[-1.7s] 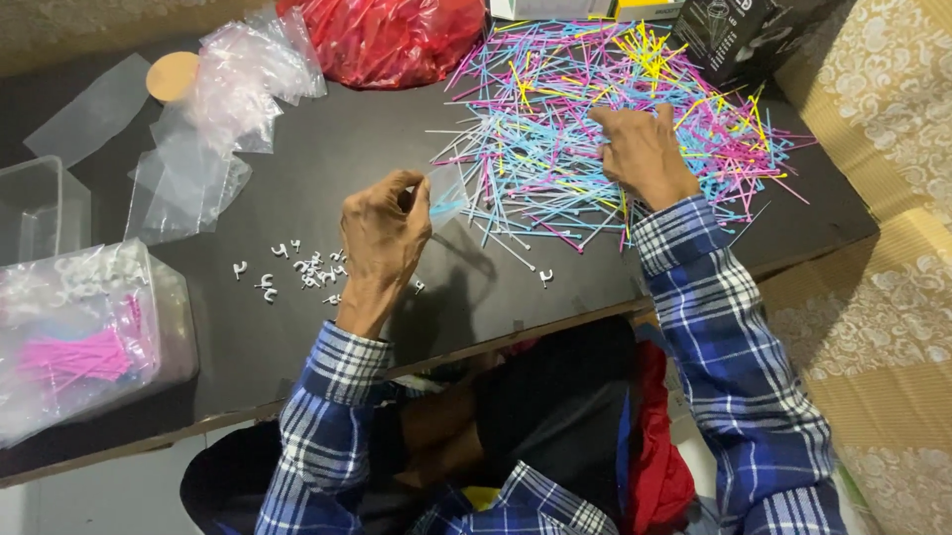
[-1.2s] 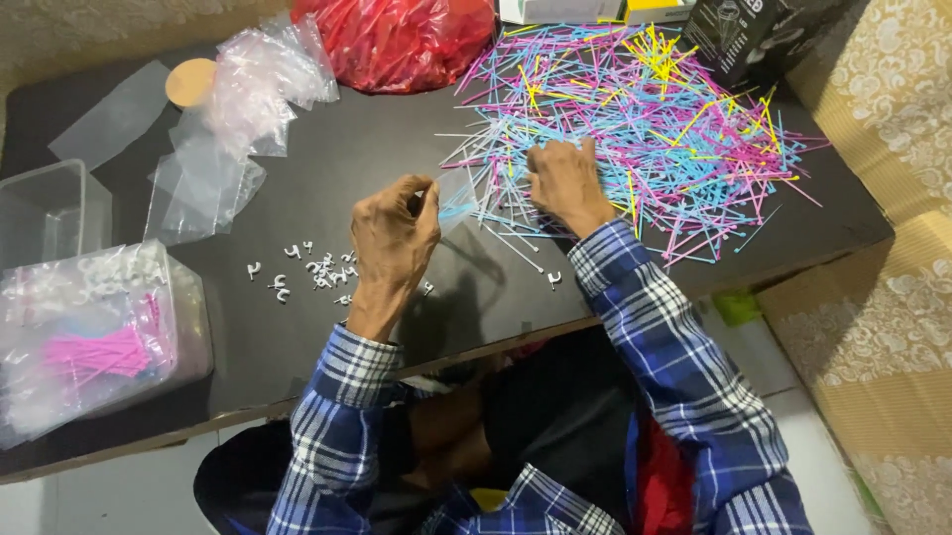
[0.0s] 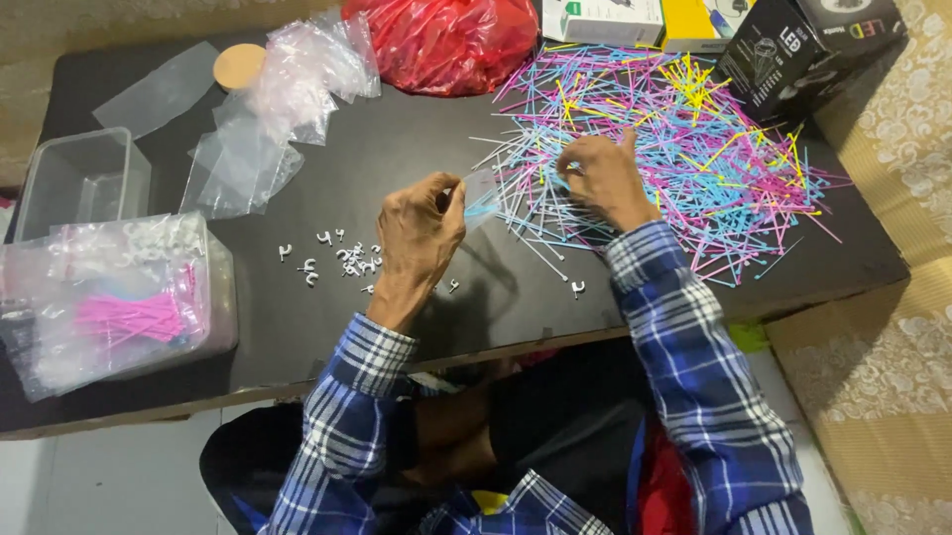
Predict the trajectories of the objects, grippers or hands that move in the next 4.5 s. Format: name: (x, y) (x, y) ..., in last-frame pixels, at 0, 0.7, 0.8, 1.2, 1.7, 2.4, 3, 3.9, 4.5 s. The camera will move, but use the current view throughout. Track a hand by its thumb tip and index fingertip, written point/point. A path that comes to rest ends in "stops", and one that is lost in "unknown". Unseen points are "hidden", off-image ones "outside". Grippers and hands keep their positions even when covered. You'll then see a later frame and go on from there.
thin blue plastic stick: hidden hidden hidden hidden hidden hidden hidden (565, 151) (508, 167)
right hand: (563, 174)/(560, 177) (573, 187)/(563, 178) (577, 180)/(567, 164) (582, 168)/(580, 149) (541, 204)/(541, 191) (532, 188)/(533, 186) (537, 186)/(533, 183) (560, 152)/(558, 134) (485, 183)/(485, 170)

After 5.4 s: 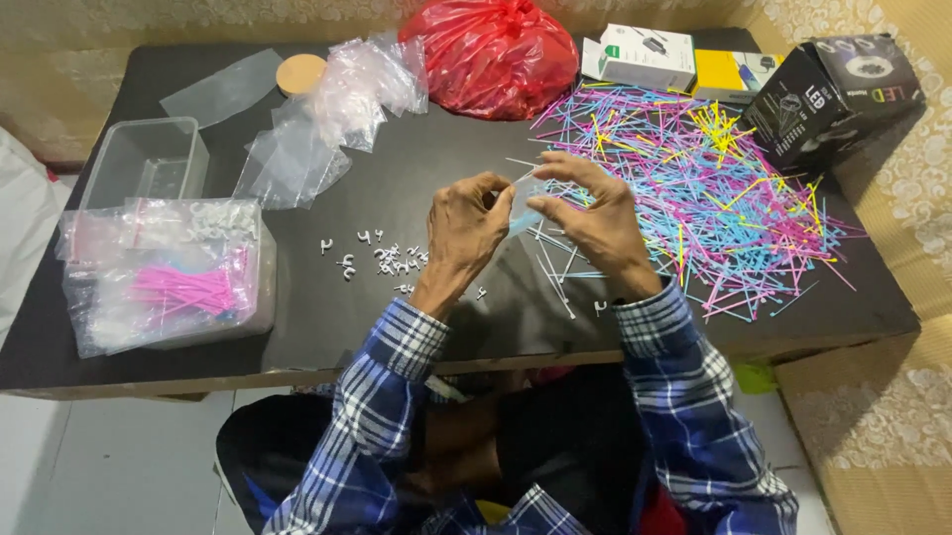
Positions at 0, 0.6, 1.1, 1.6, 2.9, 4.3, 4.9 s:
right hand: (527, 205)/(531, 178) (622, 193)/(614, 187) (626, 203)/(621, 195) (633, 219)/(629, 211) (582, 205)/(581, 191) (617, 211)/(620, 208) (647, 168)/(654, 151)

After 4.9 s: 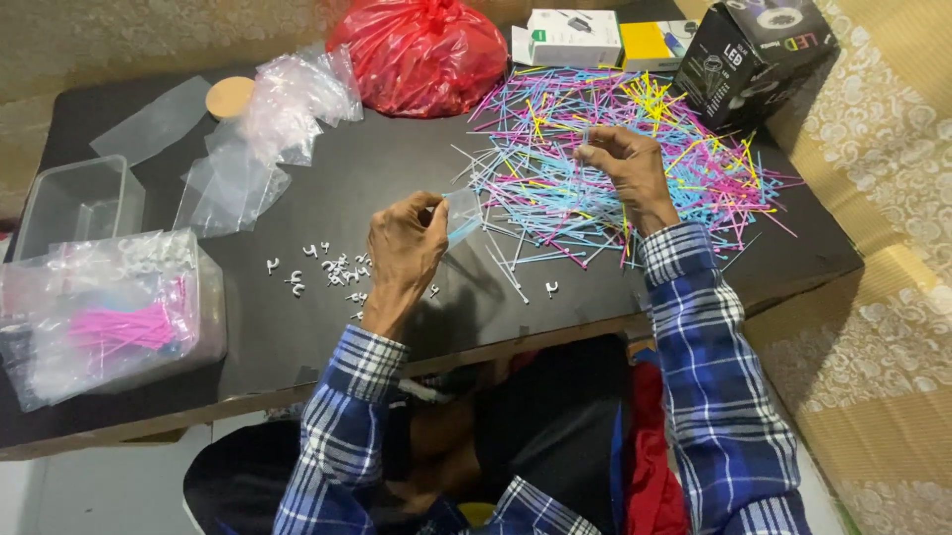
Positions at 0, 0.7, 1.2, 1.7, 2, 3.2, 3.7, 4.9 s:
thin blue plastic stick: hidden (540, 186) (533, 183) (462, 177) hidden hidden hidden hidden
right hand: (576, 150)/(581, 133) (546, 194)/(546, 186) (541, 188)/(543, 182) (456, 205)/(456, 189) (460, 203)/(454, 187) (555, 199)/(549, 189) (551, 199)/(542, 189) (536, 216)/(536, 209)

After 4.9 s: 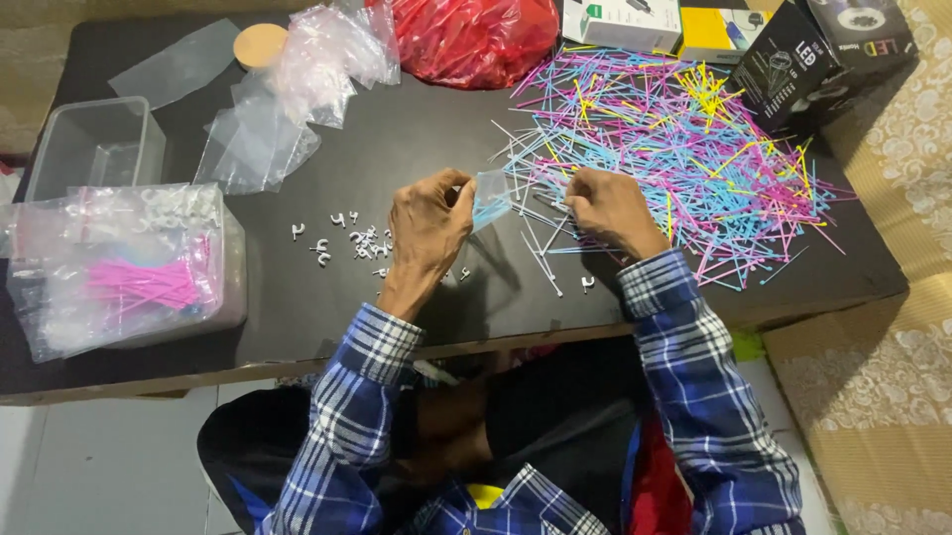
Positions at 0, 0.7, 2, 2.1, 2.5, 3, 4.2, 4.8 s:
small clear plastic bag with blue sticks: (489, 201) (488, 199) (485, 227) (481, 227) (496, 235) (507, 235) (471, 182) (465, 184)
left hand: (470, 188)/(475, 187) (469, 188)/(474, 185) (480, 188)/(483, 187) (482, 187)/(485, 189) (501, 194)/(502, 197) (497, 204)/(500, 205) (452, 165)/(453, 172) (447, 164)/(448, 170)
right hand: (573, 205)/(573, 197) (569, 179)/(574, 172) (509, 211)/(516, 205) (508, 223)/(515, 211) (521, 221)/(523, 217) (528, 216)/(530, 212) (503, 178)/(500, 176) (567, 121)/(568, 109)

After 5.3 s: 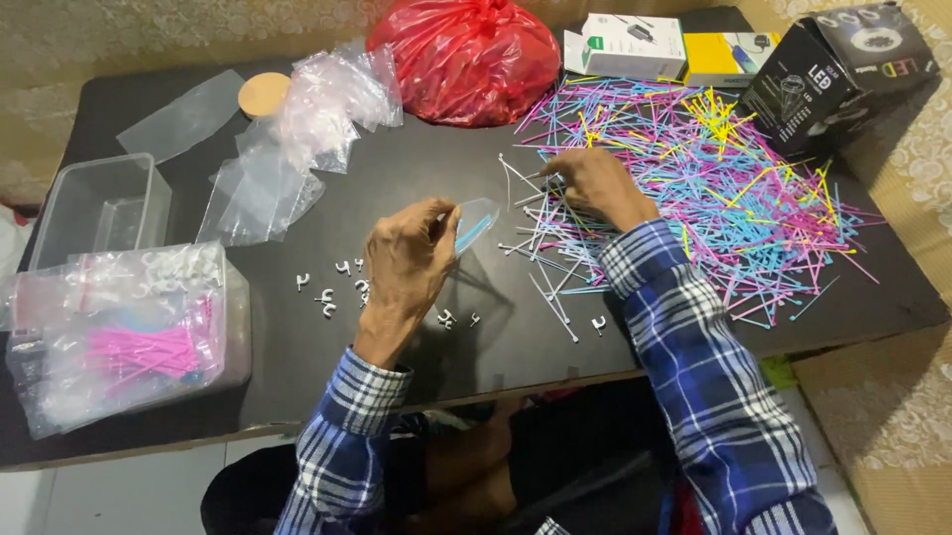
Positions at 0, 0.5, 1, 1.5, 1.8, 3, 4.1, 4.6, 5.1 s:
small clear plastic bag with blue sticks: (474, 226) (476, 228) (478, 231) (479, 232) (477, 234) (478, 231) (492, 238) stops
left hand: (453, 210)/(457, 215) (452, 211)/(456, 218) (457, 217)/(460, 222) (459, 218)/(463, 220) (457, 218)/(461, 221) (458, 218)/(461, 221) (477, 218)/(480, 221) stops
right hand: (570, 179)/(544, 172) (580, 196)/(571, 179) (583, 189)/(583, 186) (562, 192)/(566, 166) (554, 194)/(555, 185) (558, 180)/(552, 165) (609, 208)/(597, 207) (595, 239)/(586, 220) (612, 217)/(605, 209)

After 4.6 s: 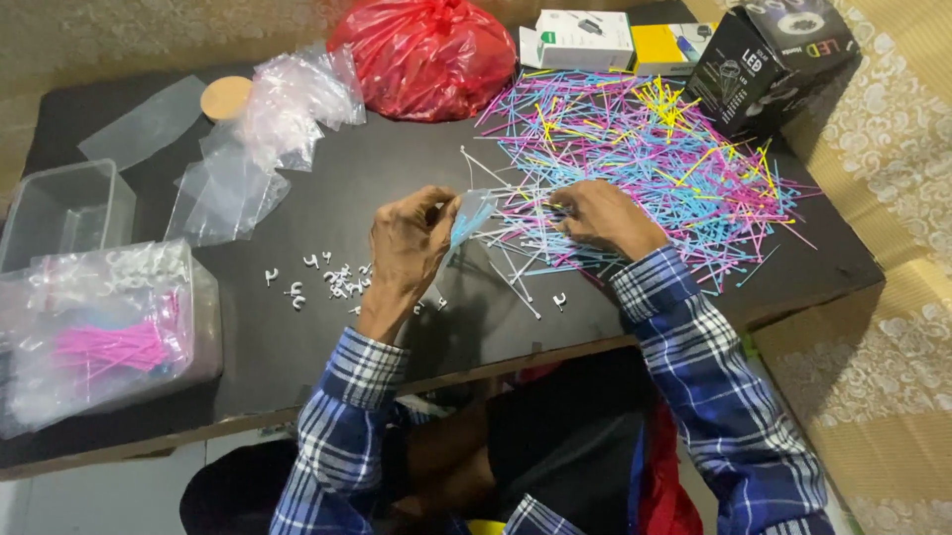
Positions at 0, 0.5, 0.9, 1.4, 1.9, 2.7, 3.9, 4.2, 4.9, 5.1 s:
right hand: (564, 221)/(555, 204) (578, 199)/(571, 192) (548, 196)/(539, 193) (561, 209)/(562, 205) (564, 216)/(560, 205) (584, 208)/(575, 199) (531, 220)/(535, 206) (541, 233)/(534, 218) (549, 212)/(544, 199) (553, 199)/(555, 181)

